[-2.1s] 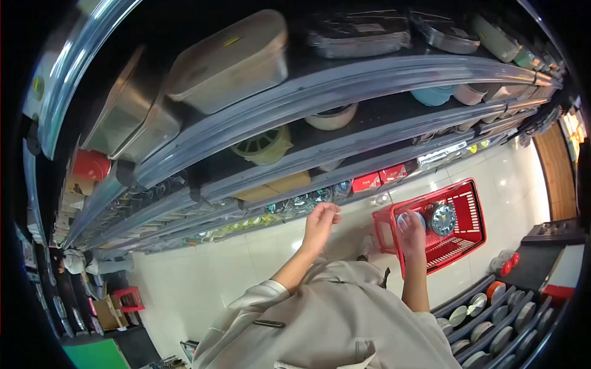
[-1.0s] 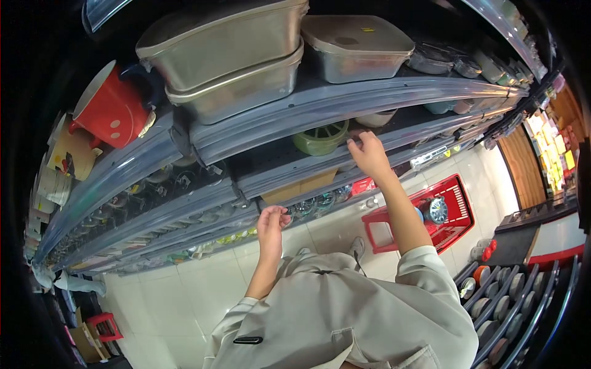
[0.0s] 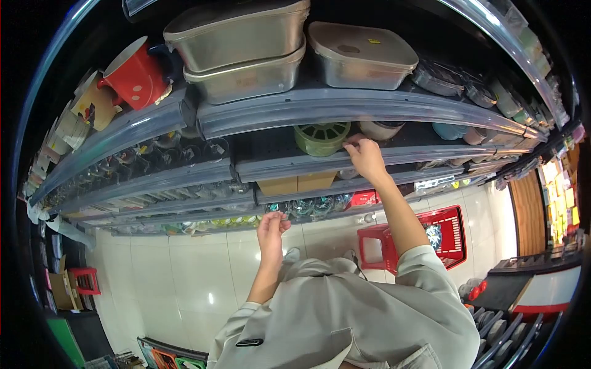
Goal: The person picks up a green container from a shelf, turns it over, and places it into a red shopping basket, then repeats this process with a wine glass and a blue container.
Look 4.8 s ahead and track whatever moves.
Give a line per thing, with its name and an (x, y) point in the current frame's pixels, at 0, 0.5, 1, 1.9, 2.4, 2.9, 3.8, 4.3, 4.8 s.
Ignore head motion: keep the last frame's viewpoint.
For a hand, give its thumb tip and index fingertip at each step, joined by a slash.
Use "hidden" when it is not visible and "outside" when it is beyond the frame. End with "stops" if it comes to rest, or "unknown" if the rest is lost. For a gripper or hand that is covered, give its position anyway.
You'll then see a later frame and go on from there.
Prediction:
green lidded container: (322, 137) (317, 136) (314, 134) (338, 147) (412, 197) (436, 232) (459, 276) (459, 284) (454, 290)
left hand: (276, 215)/(279, 214) (270, 221)/(274, 220) (249, 216)/(254, 215) (279, 217)/(283, 217) (369, 222)/(369, 221) (437, 243)/(432, 213) (452, 292)/(477, 268) (449, 303)/(474, 291) (465, 296)/(485, 261)
right hand: (347, 146)/(349, 143) (344, 138)/(345, 137) (338, 139)/(340, 136) (373, 161)/(374, 161) (437, 219)/(437, 219) (457, 256)/(455, 253) (462, 297)/(461, 289) (460, 310)/(460, 291) (451, 317)/(454, 295)

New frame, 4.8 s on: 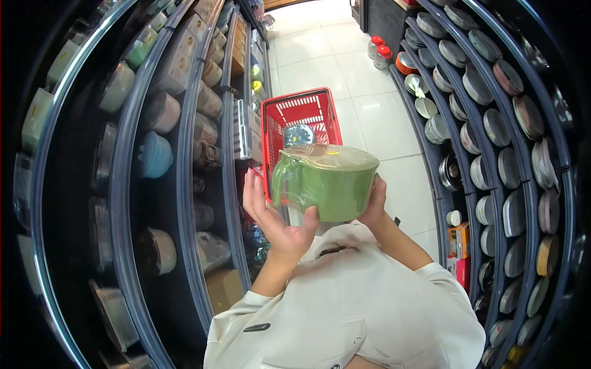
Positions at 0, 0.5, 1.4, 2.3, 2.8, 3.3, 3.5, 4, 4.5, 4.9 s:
green lidded container: (328, 181) (321, 187) (253, 209) (251, 205) (229, 231) (224, 243) (230, 240) (238, 216) (252, 212) (257, 209)
left hand: (317, 206)/(253, 178) (298, 212)/(290, 203) (235, 230)/(231, 231) (232, 224)/(221, 205) (210, 233)/(221, 212) (211, 237)/(217, 210) (210, 235)/(219, 212) (213, 238)/(212, 206) (235, 239)/(221, 207) (240, 236)/(222, 202)
right hand: (377, 174)/(343, 163) (371, 179)/(337, 166) (285, 179)/(263, 187) (273, 173)/(257, 180) (251, 205)/(246, 191) (250, 216)/(247, 205) (257, 210)/(259, 200) (271, 201)/(261, 186) (270, 220)/(266, 182) (277, 219)/(271, 178)

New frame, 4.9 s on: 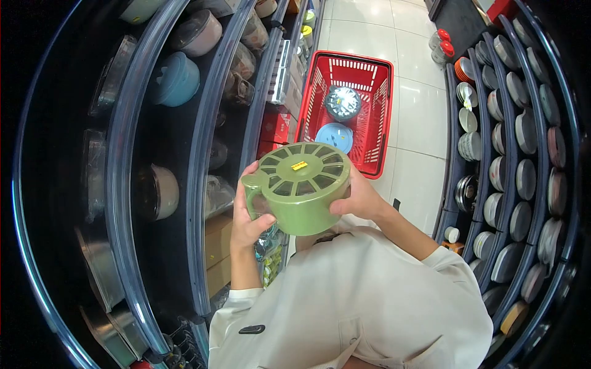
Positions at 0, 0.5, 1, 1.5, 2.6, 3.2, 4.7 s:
green lidded container: (301, 187) (313, 184) (321, 185) (337, 184) (335, 152) (344, 113) (343, 99)
left hand: (275, 218)/(256, 163) (286, 217)/(267, 159) (296, 217)/(278, 160) (315, 220)/(296, 163) (336, 189)/(319, 164) (342, 161)/(326, 134) (329, 184)/(307, 168)
right hand: (327, 211)/(322, 151) (346, 214)/(332, 148) (350, 209)/(337, 150) (373, 210)/(352, 153) (370, 149)/(356, 146) (365, 120)/(357, 119) (353, 107)/(355, 107)

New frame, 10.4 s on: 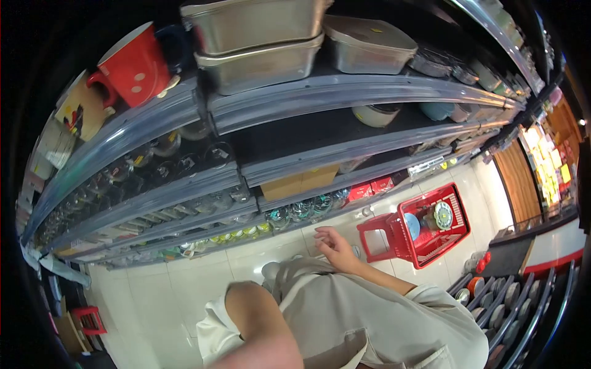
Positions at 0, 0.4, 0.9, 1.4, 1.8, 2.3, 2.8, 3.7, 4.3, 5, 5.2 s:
right hand: (318, 244)/(317, 231) (321, 244)/(320, 230) (327, 241)/(327, 229) (329, 233)/(329, 220) (329, 231)/(329, 219) (329, 230)/(329, 220) (330, 229)/(329, 220) (328, 227)/(327, 219) (328, 228)/(326, 219) (318, 192)/(314, 182) (276, 149)/(270, 133)

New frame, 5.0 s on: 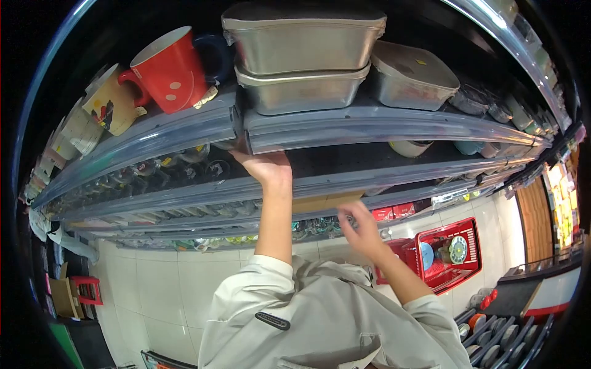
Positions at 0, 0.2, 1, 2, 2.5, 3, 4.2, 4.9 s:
clear wine glass: (227, 146) (227, 145) (237, 145) (241, 141) (241, 139) (243, 141) (268, 146) (306, 171)
left hand: (227, 147)/(243, 123) (228, 143)/(245, 121) (227, 161)/(242, 140) (238, 169)/(218, 163) (237, 170)/(216, 164) (238, 170)/(216, 164) (237, 171)/(218, 163) (238, 189)/(224, 177)
right hand: (342, 218)/(340, 208) (307, 172)/(304, 154) (276, 155)/(276, 139) (271, 154)/(270, 150) (273, 154)/(272, 155) (276, 158)/(275, 159) (308, 156)/(306, 153) (347, 164)/(345, 157)

